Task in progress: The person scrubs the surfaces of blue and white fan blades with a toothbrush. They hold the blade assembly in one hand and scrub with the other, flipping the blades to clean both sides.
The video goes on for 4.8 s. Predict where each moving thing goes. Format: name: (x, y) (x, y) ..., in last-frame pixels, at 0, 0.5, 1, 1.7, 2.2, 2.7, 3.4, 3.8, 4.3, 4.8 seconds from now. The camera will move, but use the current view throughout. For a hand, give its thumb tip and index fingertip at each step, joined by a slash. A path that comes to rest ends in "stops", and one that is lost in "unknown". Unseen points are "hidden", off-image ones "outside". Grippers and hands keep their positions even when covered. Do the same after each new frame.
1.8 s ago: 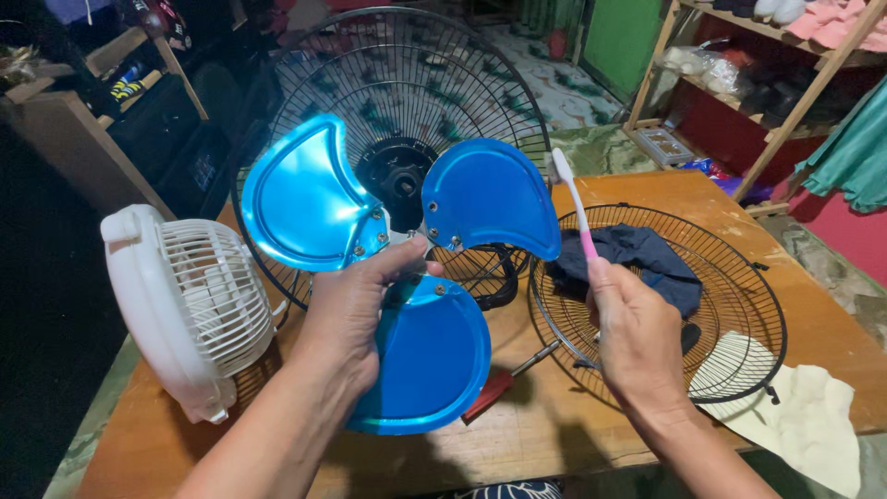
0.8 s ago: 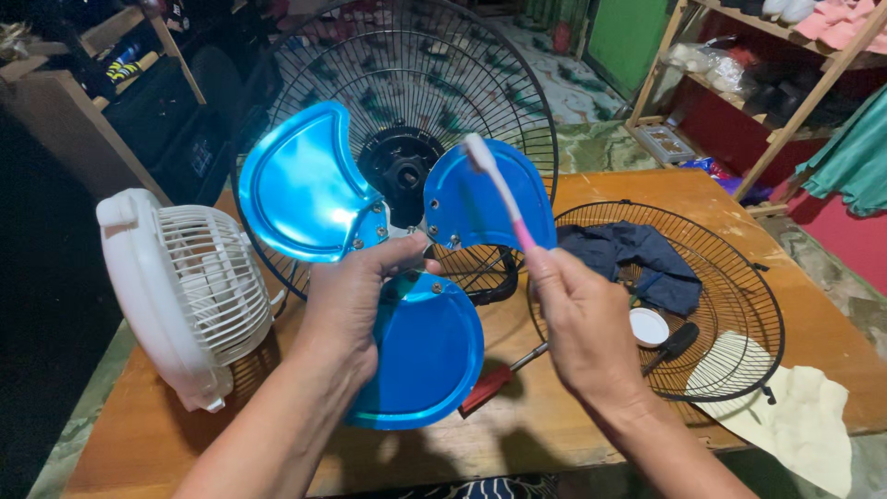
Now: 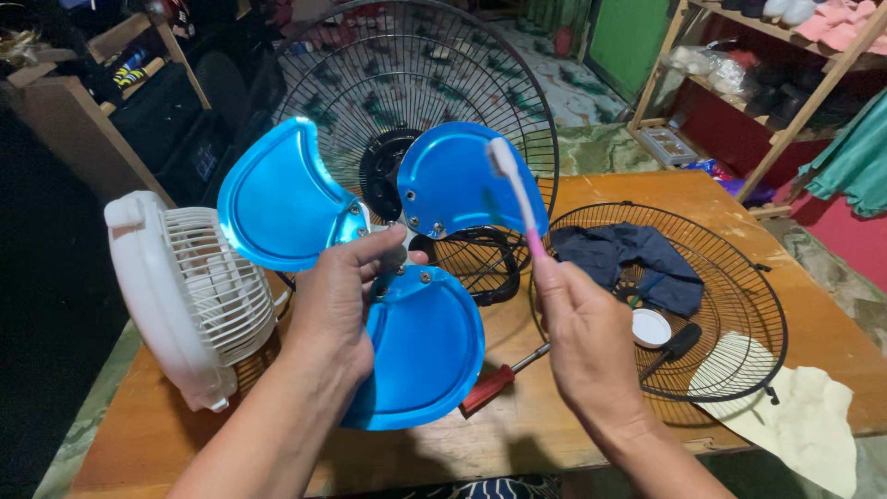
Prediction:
blue and silver three-blade fan propeller: (385, 240) (383, 236) (378, 235) (377, 232) (382, 235) (390, 239) (398, 241) (400, 245) (364, 232) (356, 227)
pink and white toothbrush: (535, 243) (514, 259) (545, 260) (523, 261) (503, 262) (522, 247) (507, 238) (539, 237) (563, 275) (555, 274)
left hand: (399, 231)/(402, 236) (390, 223)/(397, 228) (381, 223)/(391, 229) (381, 222)/(391, 224) (389, 224)/(394, 227) (399, 231)/(400, 234) (411, 235)/(410, 233) (415, 242)/(408, 238) (376, 227)/(374, 229) (368, 221)/(366, 224)
right hand: (546, 265)/(544, 309) (531, 283)/(533, 313) (558, 281)/(566, 324) (538, 287)/(547, 329) (522, 289)/(535, 325) (535, 268)/(540, 304) (521, 259)/(536, 293) (548, 249)/(551, 295) (574, 291)/(575, 346) (568, 292)/(578, 344)

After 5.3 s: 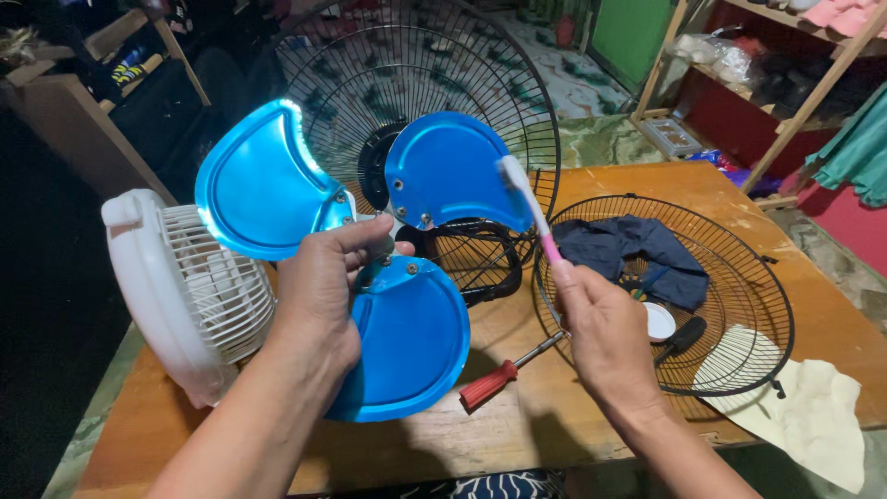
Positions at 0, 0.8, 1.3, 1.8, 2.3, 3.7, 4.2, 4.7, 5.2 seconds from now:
blue and silver three-blade fan propeller: (377, 227) (386, 236) (396, 235) (500, 271) (540, 277) (417, 245) (409, 247) (414, 259) (417, 261)
pink and white toothbrush: (549, 247) (520, 238) (548, 225) (673, 229) (713, 207) (570, 292) (565, 253) (597, 223) (605, 219)
left hand: (387, 222)/(386, 228) (401, 229)/(393, 230) (410, 229)/(408, 230) (519, 292)/(503, 273) (502, 313)/(498, 257) (429, 262)/(426, 271) (418, 268)/(413, 276) (423, 278)/(420, 281) (424, 283)/(423, 281)
right hand: (557, 260)/(559, 308) (536, 261)/(544, 305) (554, 242)/(553, 289) (677, 192)/(662, 251) (673, 216)/(669, 225) (589, 309)/(606, 329) (582, 268)/(595, 298) (605, 236)/(623, 279) (614, 234)/(628, 278)

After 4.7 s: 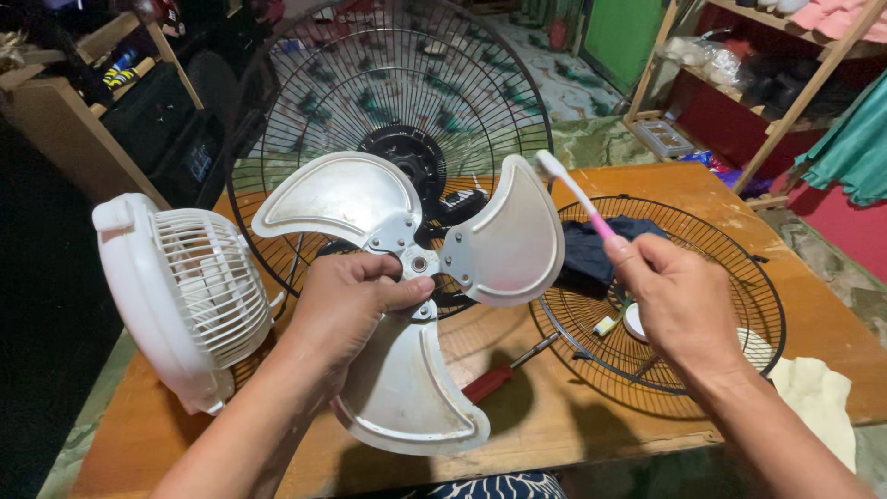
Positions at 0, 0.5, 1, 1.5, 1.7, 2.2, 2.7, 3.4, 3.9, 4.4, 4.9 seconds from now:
blue and silver three-blade fan propeller: (419, 265) (422, 267) (409, 251) (407, 250) (402, 250) (396, 237) (404, 246) (380, 247) (385, 247) stops
pink and white toothbrush: (601, 227) (610, 224) (548, 279) (555, 265) (592, 246) (570, 281) (585, 245) (555, 238) (544, 267) (562, 254) (592, 236)
left hand: (428, 284)/(424, 287) (429, 289)/(428, 287) (419, 274)/(411, 278) (415, 273)/(410, 280) (410, 270)/(405, 273) (405, 258)/(398, 267) (413, 268)/(407, 271) (392, 268)/(386, 270) (396, 268)/(390, 272) stops
right hand: (610, 241)/(628, 283) (619, 239)/(633, 282) (570, 296)/(593, 322) (572, 278)/(592, 305) (608, 266)/(621, 303) (592, 298)/(608, 319) (599, 262)/(613, 295) (575, 260)/(579, 284) (560, 283)/(574, 300) (579, 272)/(588, 294) (605, 254)/(611, 293)

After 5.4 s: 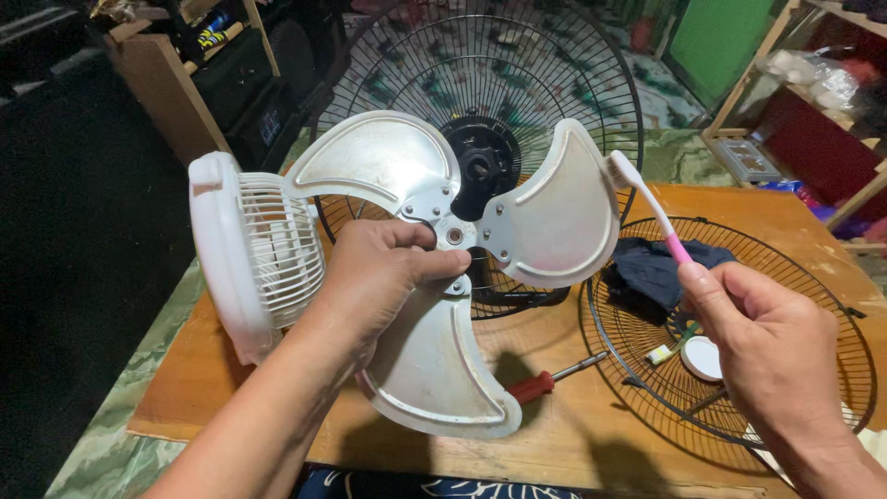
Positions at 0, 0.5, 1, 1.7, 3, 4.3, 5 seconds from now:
blue and silver three-blade fan propeller: (455, 236) (453, 232) (452, 229) (451, 228) (450, 233) (455, 238) (461, 252)
pink and white toothbrush: (678, 251) (661, 252) (625, 269) (647, 250) (602, 264) (627, 262) (666, 269)
left hand: (464, 257)/(458, 256) (463, 255)/(457, 256) (462, 253)/(456, 250) (460, 252)/(455, 252) (459, 255)/(453, 256) (463, 261)/(459, 262) (465, 276)/(462, 271)
right hand: (688, 270)/(691, 308) (675, 277)/(673, 316) (645, 297)/(646, 310) (661, 271)/(664, 304) (619, 288)/(633, 311) (640, 286)/(645, 302) (676, 291)/(676, 316)

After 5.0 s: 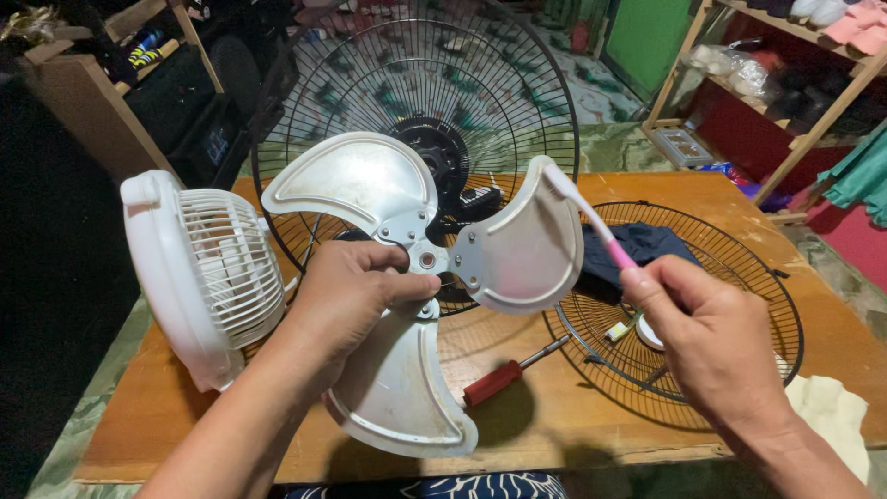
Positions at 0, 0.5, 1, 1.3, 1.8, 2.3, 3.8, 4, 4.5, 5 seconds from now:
blue and silver three-blade fan propeller: (427, 259) (425, 241) (436, 249) (442, 249) (448, 252) stops
pink and white toothbrush: (619, 256) (587, 304) (609, 279) (571, 297) (545, 309) (534, 311) (551, 289) (554, 284) (552, 291) (531, 309)
left hand: (433, 282)/(430, 277) (435, 265)/(431, 266) (444, 273)/(442, 278) (450, 271)/(448, 274) (459, 275)/(455, 264) (465, 280)/(458, 264) (461, 280)/(451, 261) (459, 280)/(451, 264) (459, 283)/(455, 265) (461, 299)/(457, 266)
right hand: (630, 277)/(633, 300) (602, 321)/(613, 334) (619, 299)/(621, 324) (585, 315)/(593, 329) (560, 327)/(575, 343) (550, 328)/(566, 342) (561, 307)/(575, 326) (564, 299)/(576, 325) (562, 305)/(574, 329) (552, 326)/(565, 341)

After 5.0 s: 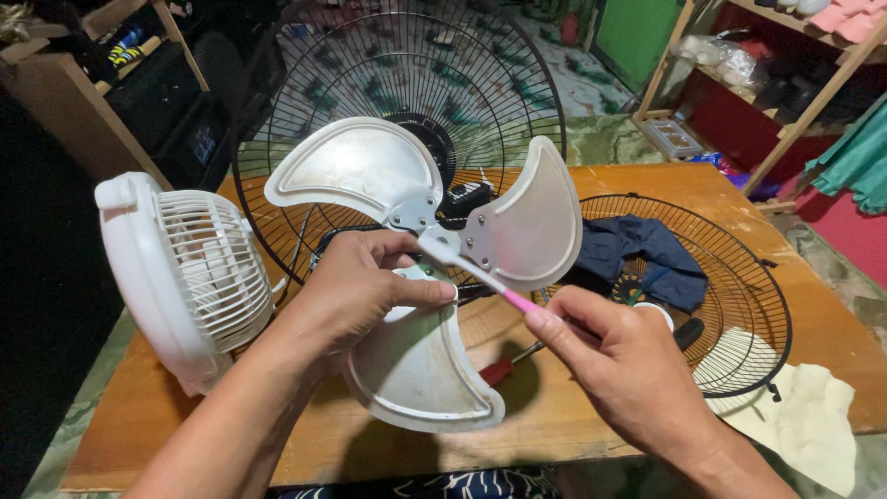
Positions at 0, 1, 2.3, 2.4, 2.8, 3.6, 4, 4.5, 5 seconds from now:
blue and silver three-blade fan propeller: (439, 245) (435, 244) (459, 250) (460, 249) (458, 249) (452, 242) (445, 239) (442, 253) (450, 266)
pink and white toothbrush: (520, 302) (521, 286) (538, 290) (551, 280) (530, 285) (543, 258) (570, 209) (607, 190) (572, 204)
left hand: (449, 293)/(445, 260) (440, 289)/(435, 255) (461, 297)/(454, 264) (461, 296)/(458, 264) (459, 296)/(462, 265) (453, 288)/(443, 250) (456, 255)/(439, 268) (461, 234)/(437, 266) (478, 262)/(455, 273)
right hand: (541, 318)/(553, 333) (533, 296)/(549, 318) (547, 303)/(557, 319) (563, 293)/(572, 307) (546, 301)/(564, 321) (558, 274)/(570, 293) (585, 227)/(588, 243) (615, 196)/(608, 216) (586, 211)/(579, 217)

